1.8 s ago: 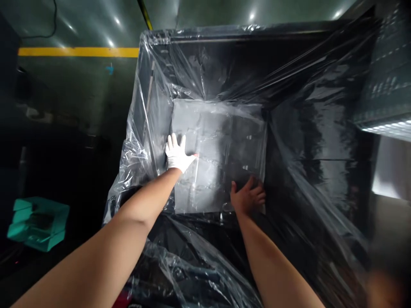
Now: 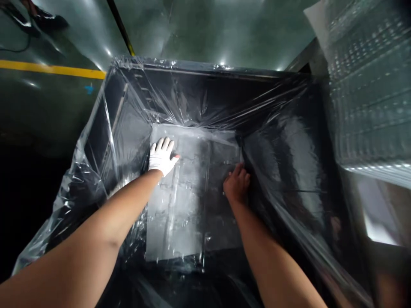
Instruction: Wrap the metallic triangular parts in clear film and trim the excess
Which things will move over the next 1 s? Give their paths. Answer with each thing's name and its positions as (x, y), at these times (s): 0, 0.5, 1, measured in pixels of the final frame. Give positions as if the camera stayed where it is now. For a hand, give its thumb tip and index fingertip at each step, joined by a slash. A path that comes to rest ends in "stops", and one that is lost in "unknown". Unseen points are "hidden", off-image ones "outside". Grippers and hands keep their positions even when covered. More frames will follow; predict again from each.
left hand: (179, 156)/(174, 143) (185, 159)/(175, 144) (174, 187)/(159, 170)
right hand: (233, 174)/(243, 164) (221, 175)/(238, 164) (218, 195)/(239, 186)

